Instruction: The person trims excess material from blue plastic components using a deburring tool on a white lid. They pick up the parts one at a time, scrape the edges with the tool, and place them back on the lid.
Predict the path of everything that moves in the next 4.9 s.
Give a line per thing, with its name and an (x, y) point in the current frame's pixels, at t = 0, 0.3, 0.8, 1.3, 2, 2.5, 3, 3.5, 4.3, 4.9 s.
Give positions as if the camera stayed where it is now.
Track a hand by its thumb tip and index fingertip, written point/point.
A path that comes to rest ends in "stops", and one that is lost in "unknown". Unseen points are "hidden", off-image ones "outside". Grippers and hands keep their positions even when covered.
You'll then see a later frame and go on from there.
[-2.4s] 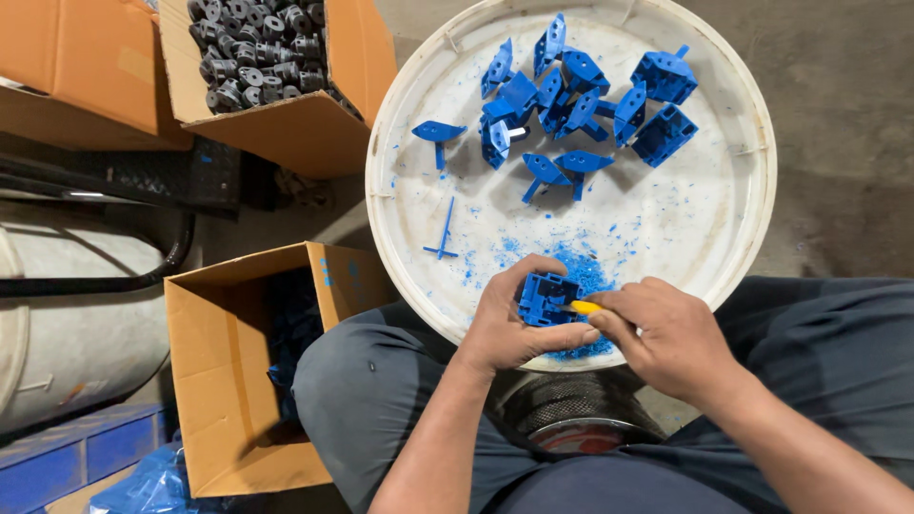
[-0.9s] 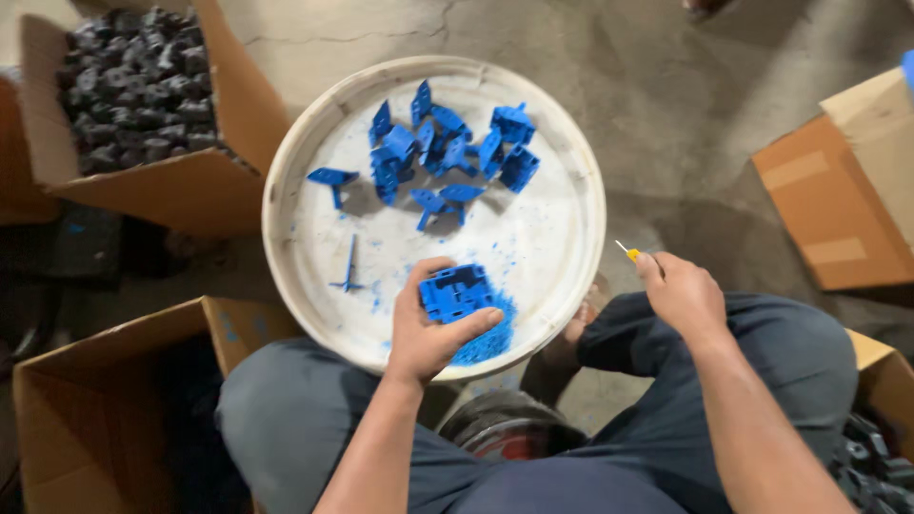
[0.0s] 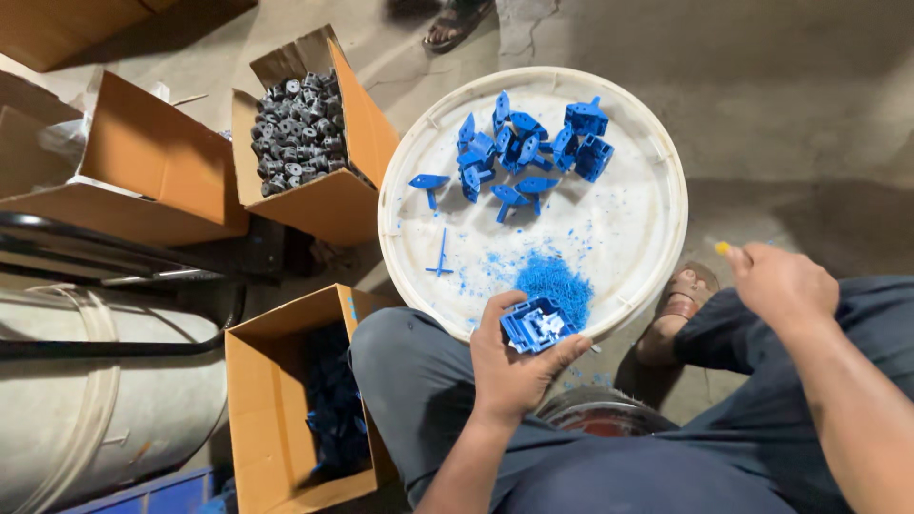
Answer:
yellow-handled deburring knife: (724, 248) (678, 269) (684, 269) (642, 295) (617, 285) (631, 268) (604, 275) (612, 263) (600, 300) (628, 294)
blue plastic housing: (537, 326) (540, 323) (539, 325) (581, 326) (588, 282) (588, 264) (573, 274) (535, 264) (548, 286) (376, 292)
left hand: (584, 343)/(533, 302) (584, 336)/(538, 299) (566, 344)/(524, 303) (580, 342)/(558, 322) (585, 276)/(570, 275) (608, 268)/(589, 253) (585, 275)/(573, 255) (546, 278)/(543, 269) (552, 297)/(550, 290) (383, 299)/(372, 290)
right hand: (735, 251)/(748, 261) (688, 274)/(699, 281) (700, 269)/(710, 276) (614, 289)/(607, 280) (568, 262)/(563, 248) (619, 286)/(614, 283) (606, 293)/(592, 293) (617, 264)/(597, 271) (597, 301)/(604, 307) (626, 302)/(626, 294)

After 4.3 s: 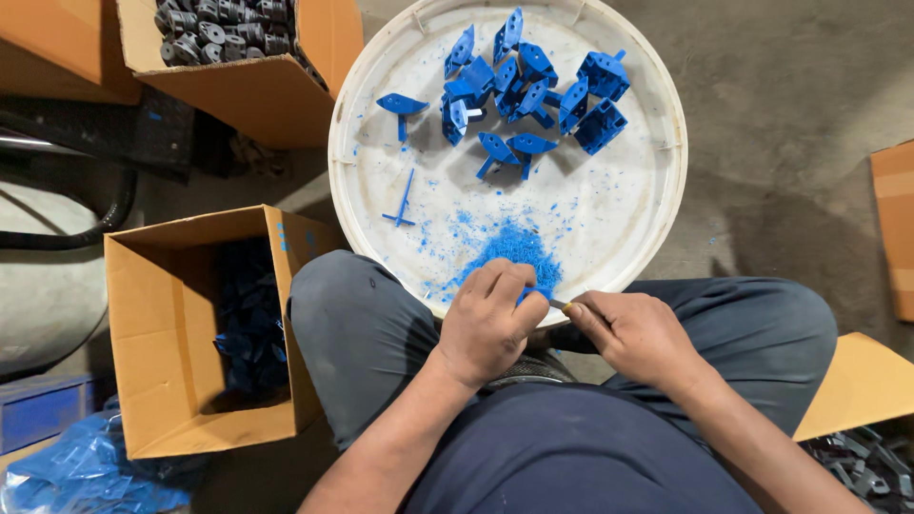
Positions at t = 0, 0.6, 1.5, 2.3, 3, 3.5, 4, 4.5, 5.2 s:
yellow-handled deburring knife: (571, 310) (594, 298) (633, 291) (594, 265) (582, 265) (556, 266) (553, 275) (548, 288) (570, 298)
blue plastic housing: (528, 297) (322, 274) hidden hidden hidden hidden hidden hidden hidden
blue plastic housing: (401, 109) (401, 109) (407, 111) (546, 269) (526, 266) stops
left hand: (529, 309)/(531, 305) (330, 280)/(318, 274) (407, 128)/(405, 100) (533, 300)/(513, 230) (521, 264)/(527, 249) (512, 226)/(517, 229) (519, 236)/(519, 234) stops
right hand: (570, 312)/(573, 315) (591, 307)/(591, 295) (635, 301)/(627, 281) (571, 269)/(572, 262) (587, 276)/(567, 258) (522, 315)/(541, 257) (518, 323)/(547, 275) (516, 316)/(552, 292) (518, 312)/(560, 310)

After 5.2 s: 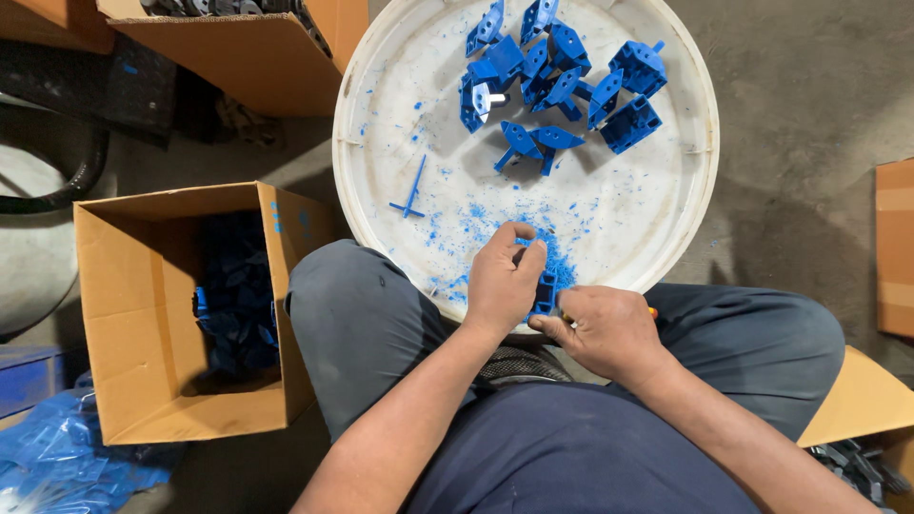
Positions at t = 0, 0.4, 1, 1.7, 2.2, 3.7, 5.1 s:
yellow-handled deburring knife: (588, 313) (592, 273) (578, 269) (579, 275) (580, 275) (580, 270) (570, 286)
left hand: (540, 245)/(536, 241) (527, 233)/(538, 250) (529, 242)/(548, 260) (536, 243)/(552, 262) (539, 244)/(550, 260) (527, 231)/(529, 265) (532, 235)/(529, 263)
right hand: (533, 323)/(577, 323) (569, 275)/(570, 288) (541, 298)/(575, 281) (544, 299)/(580, 283) (543, 300)/(583, 284) (544, 289)/(579, 278) (536, 300)/(568, 294)

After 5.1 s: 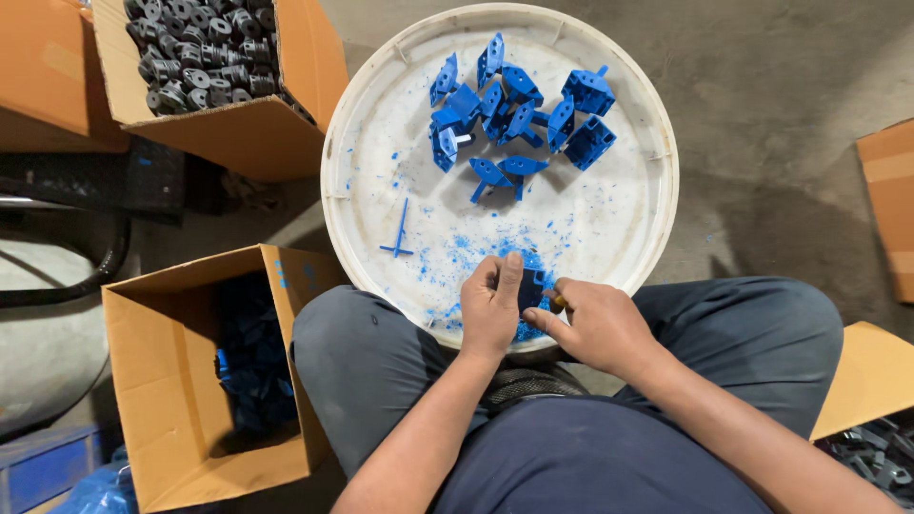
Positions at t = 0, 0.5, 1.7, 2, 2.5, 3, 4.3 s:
left hand: (514, 257)/(517, 283) (518, 288)/(519, 285) (515, 257)/(526, 274) (524, 262)/(529, 280) (527, 263)/(529, 283) (524, 261)/(526, 282) (522, 256)/(525, 278)
right hand: (527, 318)/(559, 308) (525, 312)/(556, 307) (528, 333)/(556, 285) (526, 344)/(556, 295) (526, 338)/(558, 301) (525, 334)/(556, 311) (524, 329)/(555, 308)

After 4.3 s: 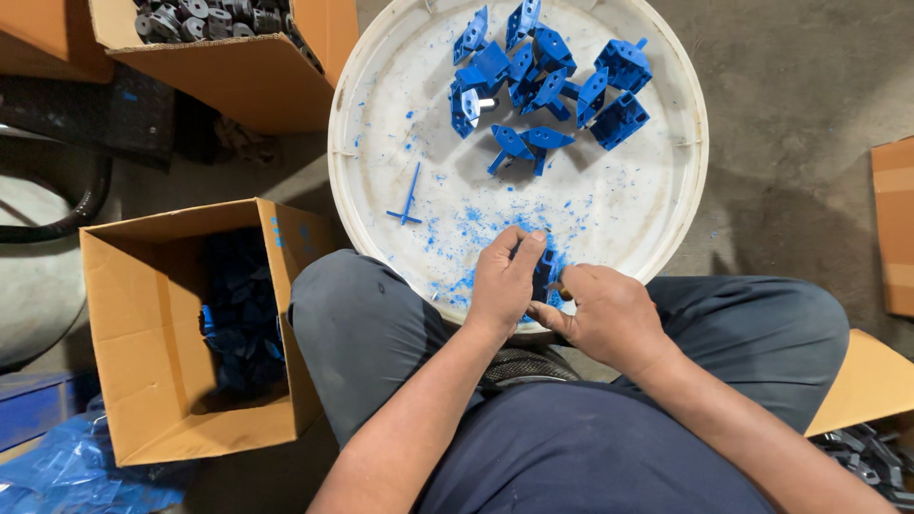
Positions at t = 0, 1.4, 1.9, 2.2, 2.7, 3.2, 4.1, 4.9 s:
yellow-handled deburring knife: (563, 288) (572, 296) (568, 271) (565, 273) (564, 287) (578, 266) (572, 274) (575, 273)
blue plastic housing: (543, 274) (539, 275) (526, 256) (525, 256) (527, 257) (532, 255) (532, 260) (534, 266)
left hand: (539, 235)/(539, 258) (530, 231)/(534, 251) (496, 231)/(503, 229) (497, 234)/(505, 231) (500, 231)/(508, 232) (523, 223)/(521, 233) (528, 222)/(525, 240) (537, 224)/(525, 250)
right hand: (533, 311)/(568, 293) (527, 315)/(571, 301) (530, 290)/(567, 287) (529, 286)/(566, 291) (533, 285)/(560, 295) (539, 295)/(567, 266) (533, 297)/(569, 277) (536, 299)/(566, 274)

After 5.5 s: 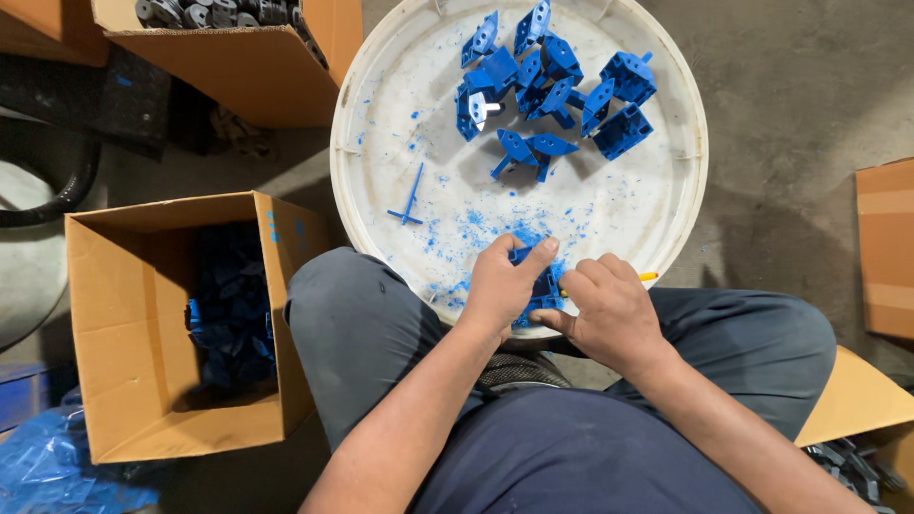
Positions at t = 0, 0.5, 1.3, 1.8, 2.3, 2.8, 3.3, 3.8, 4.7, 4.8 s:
yellow-handled deburring knife: (588, 287) (585, 292) (585, 287) (569, 283) (563, 291) (563, 291) (558, 298) stops
blue plastic housing: (540, 284) (540, 279) (541, 265) (541, 291) stops
left hand: (552, 242)/(534, 262) (553, 239)/(542, 257) (545, 238)/(537, 235) (537, 245)/(541, 243) (545, 262)/(546, 256) stops
right hand: (533, 318)/(570, 297) (533, 318)/(576, 304) (556, 290)/(566, 281) (536, 323)/(558, 279) (529, 334)/(567, 298) (527, 333)/(567, 299) (527, 328)/(563, 308) (524, 328)/(560, 301) (524, 323)/(562, 309) (524, 323)/(563, 316)

